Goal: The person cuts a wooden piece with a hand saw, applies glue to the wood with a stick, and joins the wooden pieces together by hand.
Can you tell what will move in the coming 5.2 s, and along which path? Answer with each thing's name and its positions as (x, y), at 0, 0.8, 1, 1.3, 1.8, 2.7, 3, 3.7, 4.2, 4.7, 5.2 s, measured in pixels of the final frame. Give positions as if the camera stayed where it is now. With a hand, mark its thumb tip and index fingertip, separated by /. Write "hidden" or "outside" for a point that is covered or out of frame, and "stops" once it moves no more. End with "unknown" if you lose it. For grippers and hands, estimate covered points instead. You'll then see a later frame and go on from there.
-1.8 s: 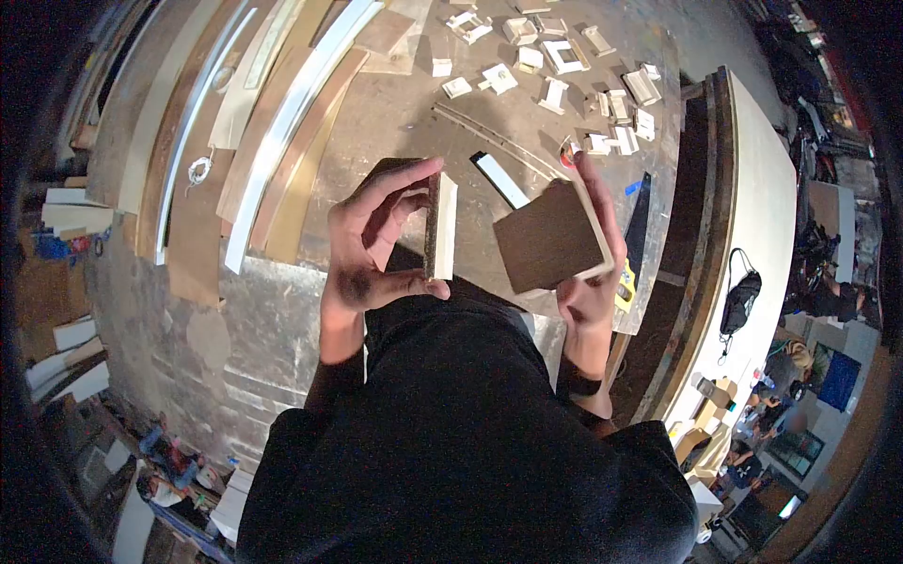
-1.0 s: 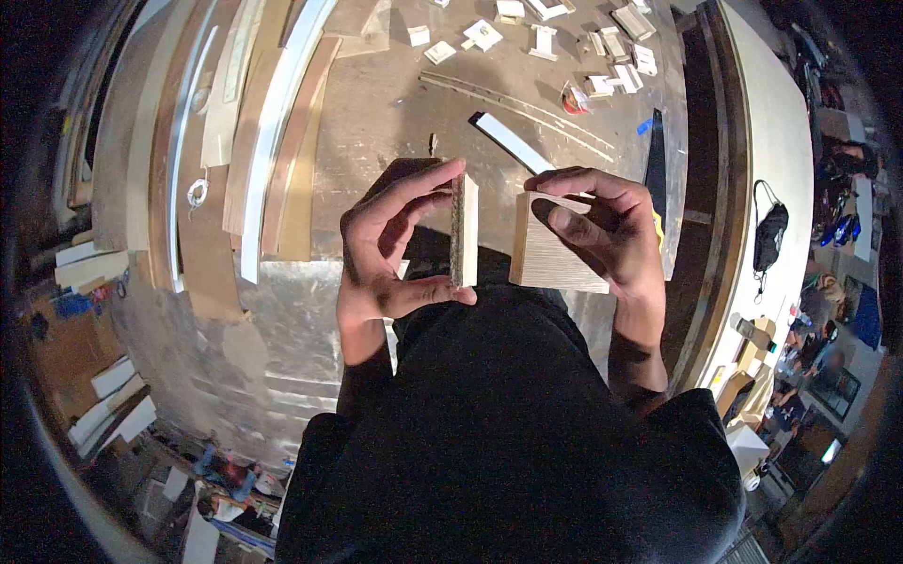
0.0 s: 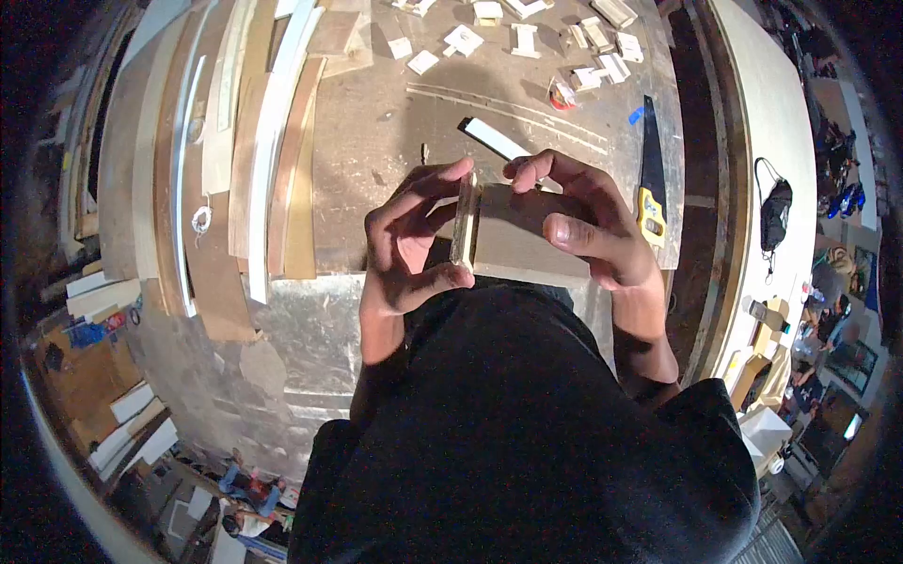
small plywood end panel: (466, 221) (472, 216) (475, 222) (473, 223) (471, 213) (472, 226) (475, 215) (482, 192) (467, 196) (457, 197) (460, 211)
angled plywood piece with side wall: (525, 235) (527, 222) (534, 231) (536, 233) (539, 224) (552, 242) (555, 239) (549, 209) (525, 205) (516, 207) (519, 224)
right hand: (547, 233)/(524, 186) (519, 271)/(545, 178) (520, 294)/(530, 193) (520, 292)/(538, 194) (519, 278)/(540, 180) (534, 307)/(555, 192) (534, 302)/(556, 193) (527, 252)/(547, 169) (507, 243)/(515, 177) (501, 243)/(505, 178) (502, 262)/(509, 194)

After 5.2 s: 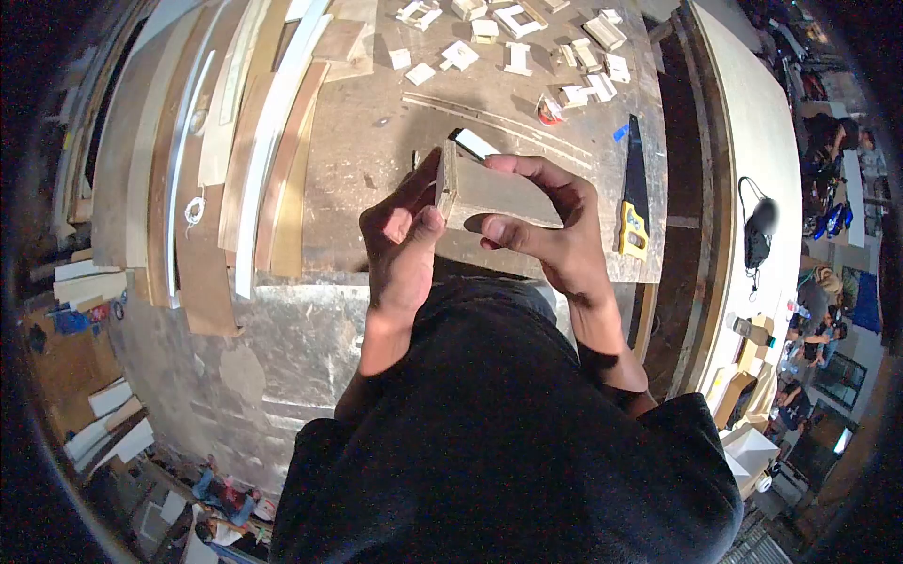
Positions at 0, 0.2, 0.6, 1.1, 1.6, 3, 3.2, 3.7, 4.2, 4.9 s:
small plywood end panel: (446, 183) (445, 188) (441, 198) (438, 197) (442, 189) (396, 207) (403, 204) (401, 204) (417, 173) (442, 160)
angled plywood piece with side wall: (499, 196) (498, 201) (501, 215) (506, 221) (511, 213) (485, 219) (483, 220) (482, 223) (496, 192) (498, 172)
left hand: (434, 209)/(438, 170) (432, 214)/(436, 174) (428, 224)/(437, 165) (423, 239)/(444, 165) (424, 235)/(438, 159) (371, 201)/(415, 156) (394, 236)/(425, 155) (386, 253)/(407, 177) (378, 213)/(410, 130) (422, 196)/(397, 152)
right hand: (483, 229)/(491, 171) (482, 235)/(490, 176) (479, 255)/(496, 182) (480, 265)/(502, 183) (484, 256)/(509, 175) (472, 272)/(501, 164) (470, 273)/(499, 166) (467, 270)/(498, 172) (464, 247)/(501, 152) (488, 192)/(495, 154)

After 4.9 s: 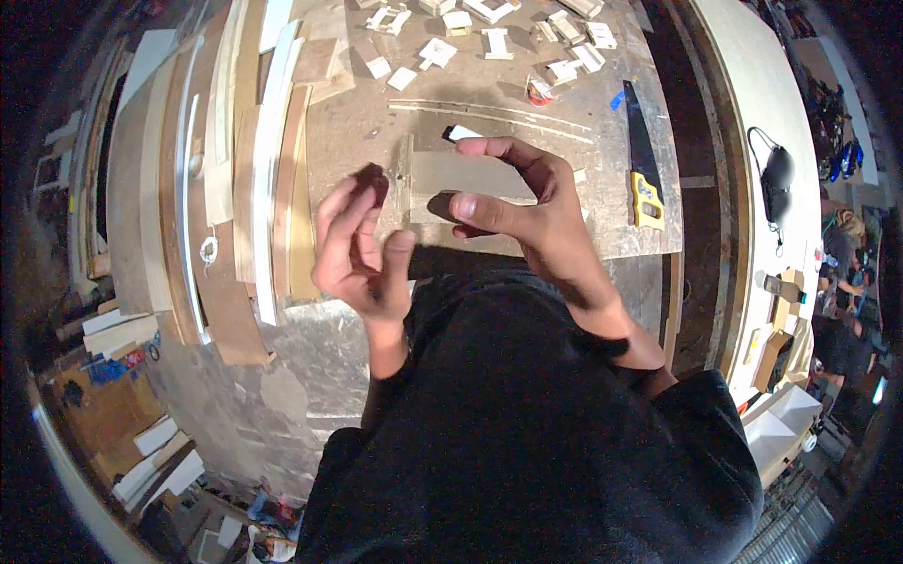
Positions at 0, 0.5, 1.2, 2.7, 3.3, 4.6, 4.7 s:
small plywood end panel: (405, 178) (397, 171) (329, 207) (347, 229) (355, 238) (366, 234) (370, 232)
angled plywood piece with side wall: (466, 178) (446, 183) (374, 194) (394, 228) (406, 234) (411, 230) (415, 227)
left hand: (388, 219)/(361, 178) (491, 229)/(375, 173) (363, 239)/(341, 180) (399, 261)/(340, 226) (407, 262)/(354, 244) (421, 252)/(364, 235) (426, 250)/(368, 230)
right hand: (454, 203)/(462, 158) (440, 188)/(456, 169) (487, 166)/(455, 170) (443, 243)/(438, 156) (790, 498)/outside (599, 171)/(594, 154) (590, 185)/(584, 164)

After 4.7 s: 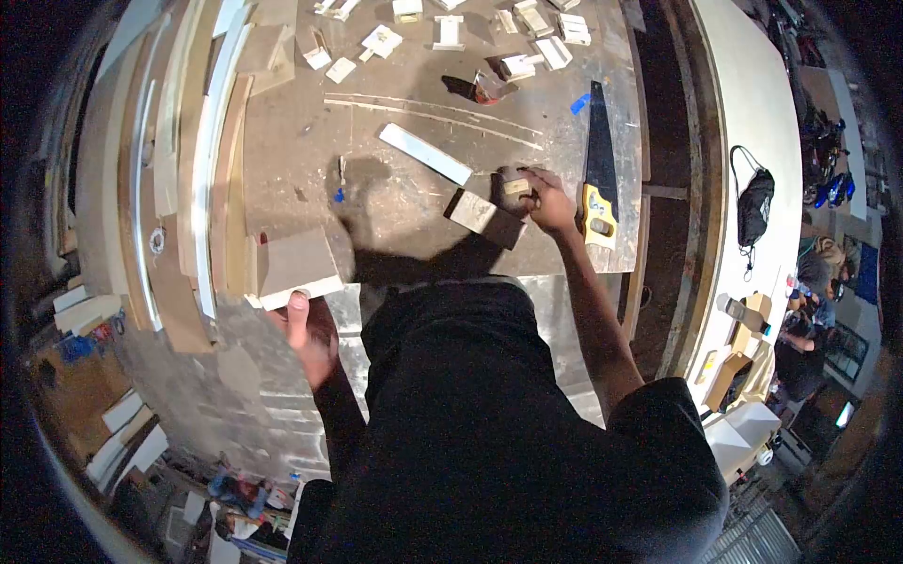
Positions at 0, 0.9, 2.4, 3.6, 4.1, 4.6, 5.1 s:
small plywood end panel: (253, 271) (330, 217) (349, 242) (350, 232) (360, 225) (355, 231) (338, 242)
angled plywood piece with side wall: (298, 264) (383, 218) (401, 257) (404, 248) (411, 241) (408, 247) (387, 253)
small pale wooden block: (516, 188) (415, 243) (377, 301) (373, 291) (369, 290) (365, 293) (353, 292)
left hand: (298, 295)/(258, 262) (397, 289)/(334, 189) (378, 351)/(392, 196) (378, 341)/(384, 195) (374, 315)/(383, 203) (376, 334)/(383, 207) (368, 339)/(380, 213)
right hand: (528, 199)/(524, 175) (464, 276)/(448, 257) (427, 382)/(395, 323) (422, 360)/(392, 308) (421, 363)/(387, 305) (416, 372)/(383, 312) (400, 354)/(370, 306)

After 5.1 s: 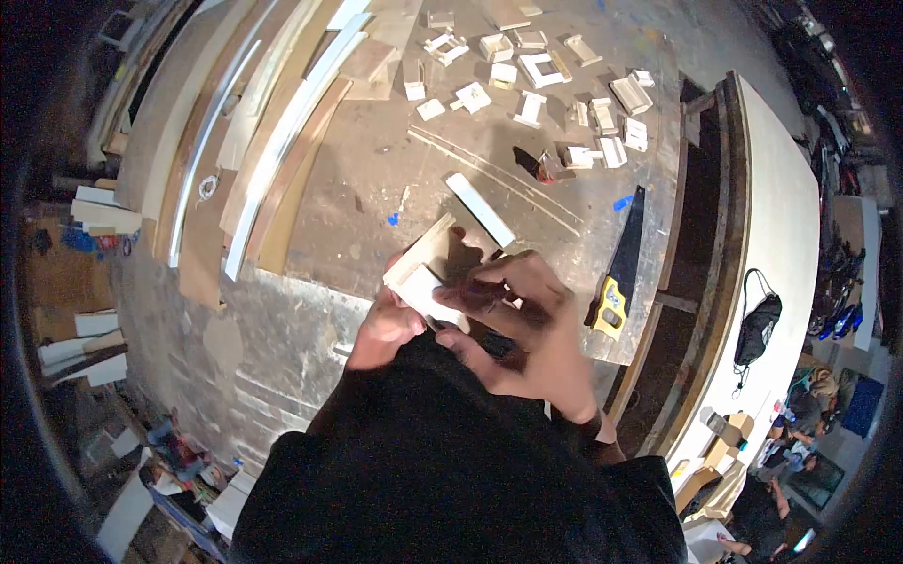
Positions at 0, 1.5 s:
small plywood end panel: (419, 248) (327, 217)
angled plywood piece with side wall: (454, 271) (360, 235)
small pale wooden block: (423, 288) (322, 226)
left hand: (420, 329)/(453, 240) (326, 261)/(347, 212)
right hand: (450, 343)/(448, 296) (341, 257)/(337, 223)

